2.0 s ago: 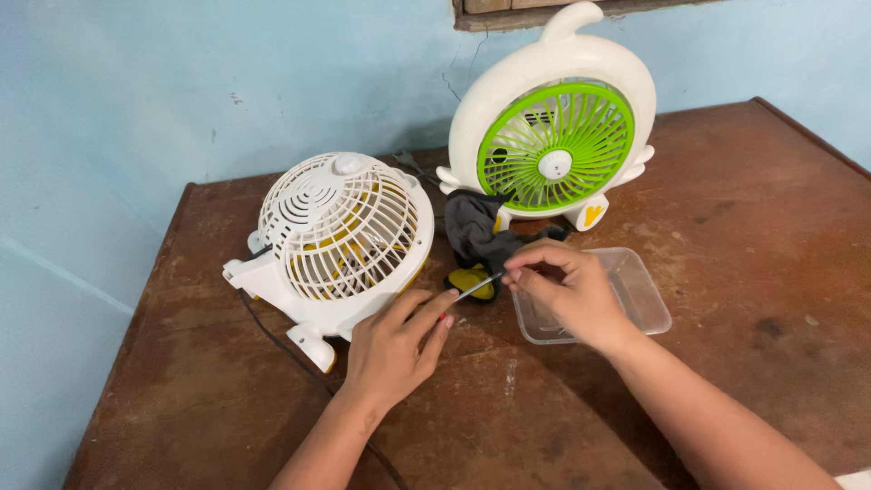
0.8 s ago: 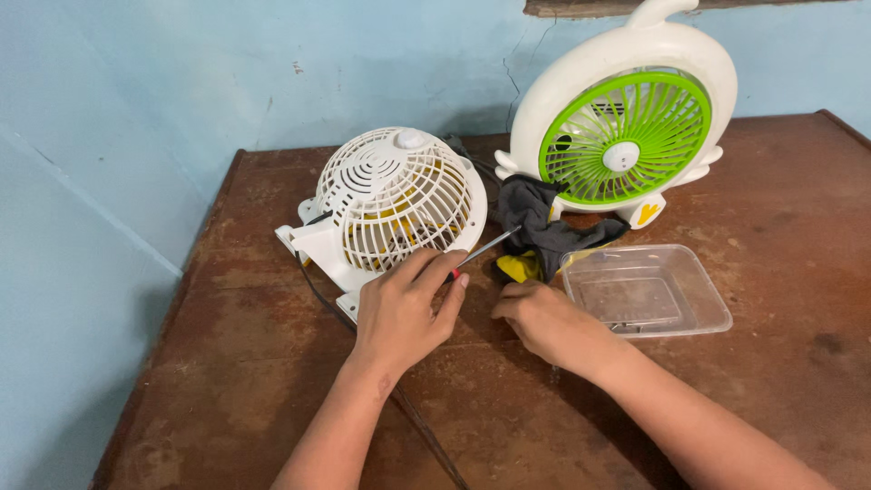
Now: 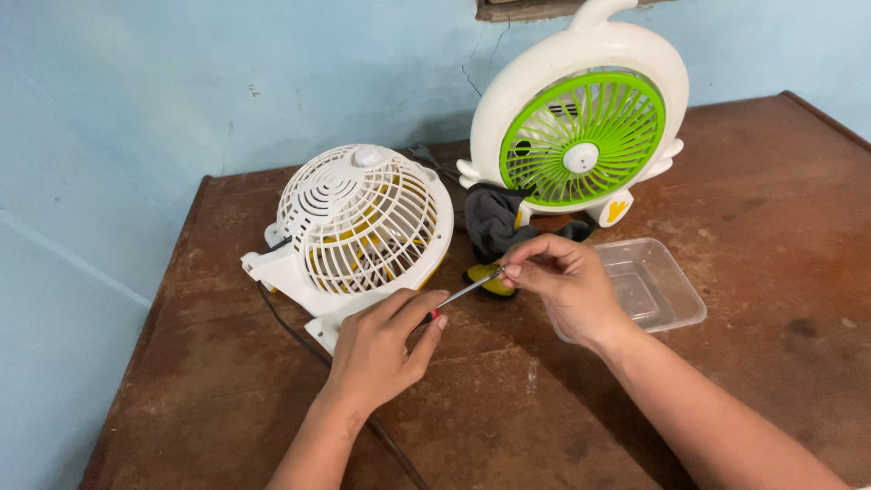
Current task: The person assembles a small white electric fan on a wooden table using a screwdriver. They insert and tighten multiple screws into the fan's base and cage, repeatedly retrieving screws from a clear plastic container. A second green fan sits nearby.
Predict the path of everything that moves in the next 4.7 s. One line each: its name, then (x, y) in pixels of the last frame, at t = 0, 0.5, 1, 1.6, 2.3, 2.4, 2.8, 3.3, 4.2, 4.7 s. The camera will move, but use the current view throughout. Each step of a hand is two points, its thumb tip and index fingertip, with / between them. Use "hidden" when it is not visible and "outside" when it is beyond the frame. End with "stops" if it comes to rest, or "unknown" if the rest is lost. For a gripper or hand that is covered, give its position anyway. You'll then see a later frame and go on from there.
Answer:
red and black screwdriver: (435, 312) (442, 308) (445, 307) (442, 313) (352, 286) (338, 280) (341, 256) (345, 256) (370, 278) (376, 272)
small metal screw: (502, 269) (502, 274) (501, 278) (506, 280) (428, 301) (417, 304) (369, 316) (371, 319) hidden hidden
left hand: (440, 322)/(442, 299) (441, 324)/(447, 295) (441, 323)/(445, 296) (437, 330)/(445, 302) (361, 296)/(324, 252) (353, 288)/(299, 241) (355, 272)/(302, 208) (359, 274)/(308, 214) (369, 294)/(354, 242) (383, 289)/(360, 234)
right hand: (516, 270)/(516, 264) (515, 278)/(514, 269) (511, 287)/(509, 270) (502, 303)/(490, 262) (378, 298)/(362, 276) (372, 289)/(359, 273) (369, 290)/(373, 278) (372, 290)/(375, 282) (394, 305)/(385, 291) (395, 294)/(388, 280)

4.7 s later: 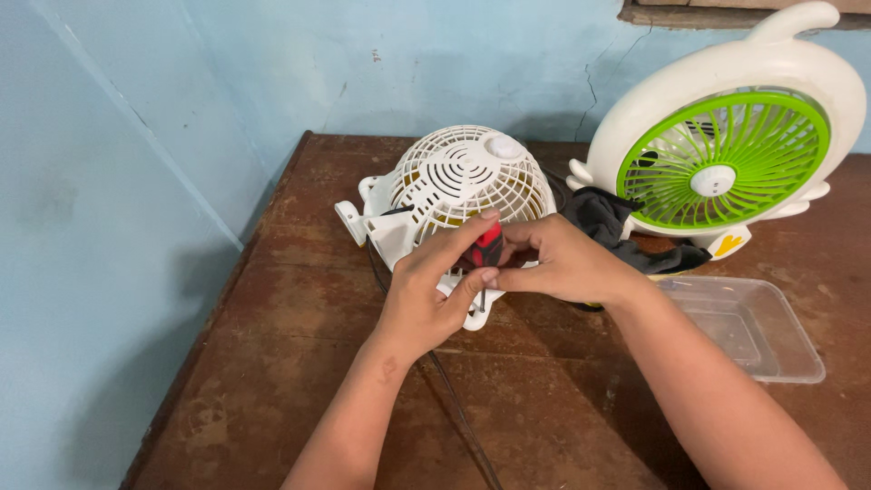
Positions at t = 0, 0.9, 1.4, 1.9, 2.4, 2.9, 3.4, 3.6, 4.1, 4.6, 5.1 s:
red and black screwdriver: (486, 255) (477, 251) (476, 251) (476, 250) (466, 242) (475, 253) (478, 252) (476, 255) (477, 259) (491, 255) (485, 250)
left hand: (497, 273)/(490, 212) (489, 266)/(476, 215) (494, 270)/(470, 212) (493, 270)/(476, 217) (469, 251)/(460, 206) (492, 271)/(475, 218) (469, 259)/(479, 216) (495, 274)/(473, 222) (473, 258)/(482, 221) (503, 264)/(505, 229) (504, 255)/(496, 224)
right hand: (495, 280)/(487, 265) (478, 291)/(467, 253) (484, 279)/(477, 232) (473, 276)/(467, 240) (473, 273)/(471, 239) (469, 283)/(471, 248) (480, 282)/(468, 250) (475, 284)/(466, 246) (477, 286)/(467, 262) (479, 282)/(481, 243) (475, 289)/(480, 275)

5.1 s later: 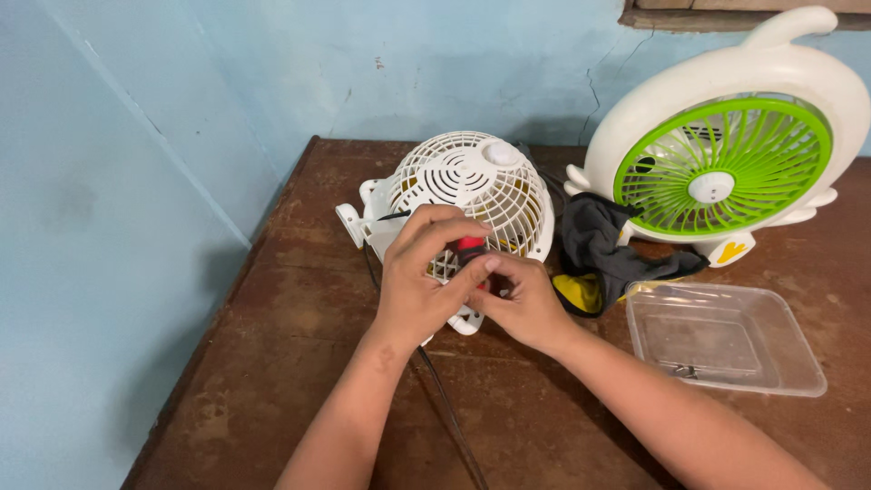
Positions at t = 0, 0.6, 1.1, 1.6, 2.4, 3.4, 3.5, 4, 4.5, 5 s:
red and black screwdriver: (474, 256) (465, 255) (501, 260) (482, 251) (466, 249) (484, 264) (479, 261) (481, 267) (490, 270) (486, 262)
left hand: (488, 261)/(480, 231) (456, 238)/(480, 216) (497, 266)/(507, 232) (500, 268)/(490, 223) (483, 264)/(470, 219) (489, 281)/(489, 247) (484, 275)/(483, 239) (490, 290)/(488, 246) (499, 285)/(505, 247) (494, 274)/(498, 235)
right hand: (467, 294)/(472, 281) (476, 278)/(461, 274) (480, 293)/(481, 275) (474, 287)/(479, 280) (463, 285)/(477, 281) (468, 287)/(472, 251) (467, 294)/(469, 259) (472, 291)/(487, 280) (479, 297)/(484, 277) (477, 296)/(476, 270)

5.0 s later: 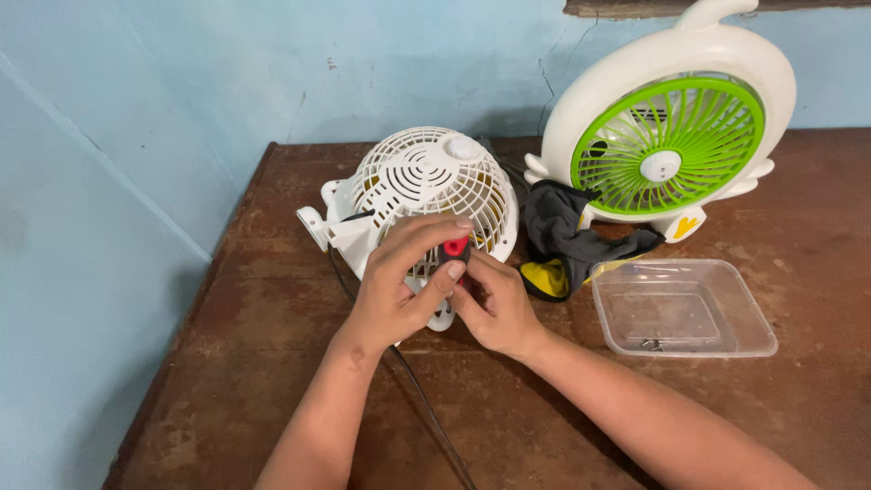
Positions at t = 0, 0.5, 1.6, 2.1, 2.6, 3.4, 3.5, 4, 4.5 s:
red and black screwdriver: (456, 253) (452, 256) (469, 262) (481, 266) (463, 271) (480, 271) (475, 271) (476, 266) (474, 260)
left hand: (463, 265)/(465, 226) (467, 270)/(462, 229) (385, 237)/(373, 208) (383, 237)/(372, 211) (478, 293)/(472, 247) (493, 281)/(495, 249) (496, 278)/(493, 246) (398, 232)/(395, 203) (398, 233)/(385, 195)
right hand: (450, 289)/(448, 263) (441, 290)/(450, 262) (452, 290)/(454, 278) (454, 288)/(463, 276) (451, 299)/(462, 284) (469, 290)/(477, 269) (471, 289)/(476, 267) (462, 293)/(465, 270) (459, 288)/(469, 266)

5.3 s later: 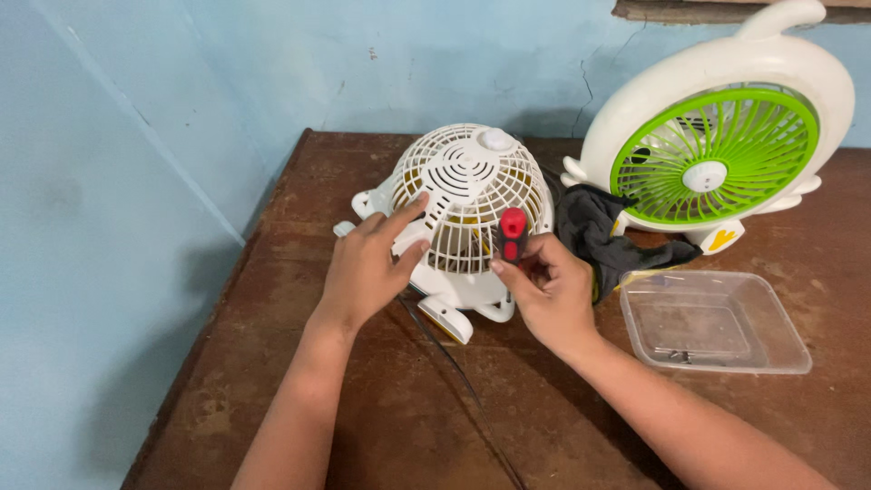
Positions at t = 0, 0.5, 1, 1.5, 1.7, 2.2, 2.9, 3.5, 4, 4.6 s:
red and black screwdriver: (510, 240) (492, 244) (469, 246) (452, 271) (454, 271) (453, 270) (457, 266) (455, 267) (508, 239) (577, 224)
left hand: (429, 246)/(426, 196) (419, 261)/(417, 211) (419, 264)/(419, 212) (461, 288)/(445, 249) (459, 275)/(454, 242) (456, 284)/(458, 249) (456, 272)/(458, 235) (444, 265)/(460, 238) (450, 268)/(467, 237) (410, 253)/(410, 239)
right hand: (498, 262)/(514, 260) (479, 268)/(473, 252) (457, 277)/(456, 262) (430, 292)/(457, 273) (436, 308)/(440, 272) (449, 297)/(454, 285) (451, 300)/(450, 275) (442, 292)/(474, 284) (494, 265)/(484, 246) (562, 244)/(553, 237)

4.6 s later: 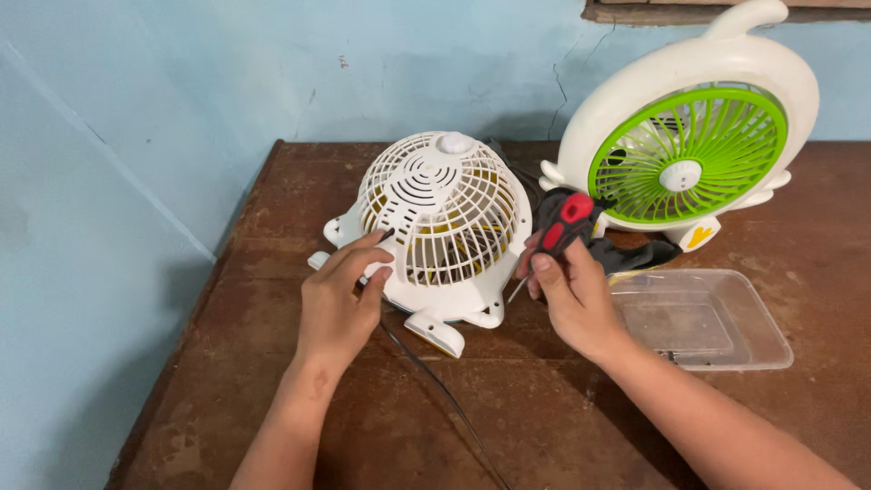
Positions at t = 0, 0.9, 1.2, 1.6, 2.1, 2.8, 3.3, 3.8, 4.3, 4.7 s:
white electric fan: (437, 229) (444, 229) (444, 225) (444, 225) (444, 225) (457, 230) (451, 231) (445, 235) (445, 241) (429, 235)
red and black screwdriver: (554, 235) (508, 271) (500, 278) (511, 264) (504, 267) (499, 273) (501, 273) (526, 274) (569, 253) (538, 249)
left hand: (385, 270)/(385, 256) (388, 270)/(392, 258) (459, 292)/(464, 264) (523, 283)/(515, 245) (510, 280)/(504, 239) (418, 242)/(411, 211) (419, 243)/(408, 213) (394, 265)/(396, 223) (372, 258)/(384, 222) (330, 231)/(357, 202)
right hand: (539, 256)/(530, 248) (495, 298)/(496, 288) (489, 307)/(493, 292) (488, 298)/(500, 280) (489, 301)/(490, 296) (480, 304)/(482, 295) (480, 299)/(484, 292) (502, 295)/(491, 283) (545, 269)/(528, 257) (538, 257)/(524, 278)

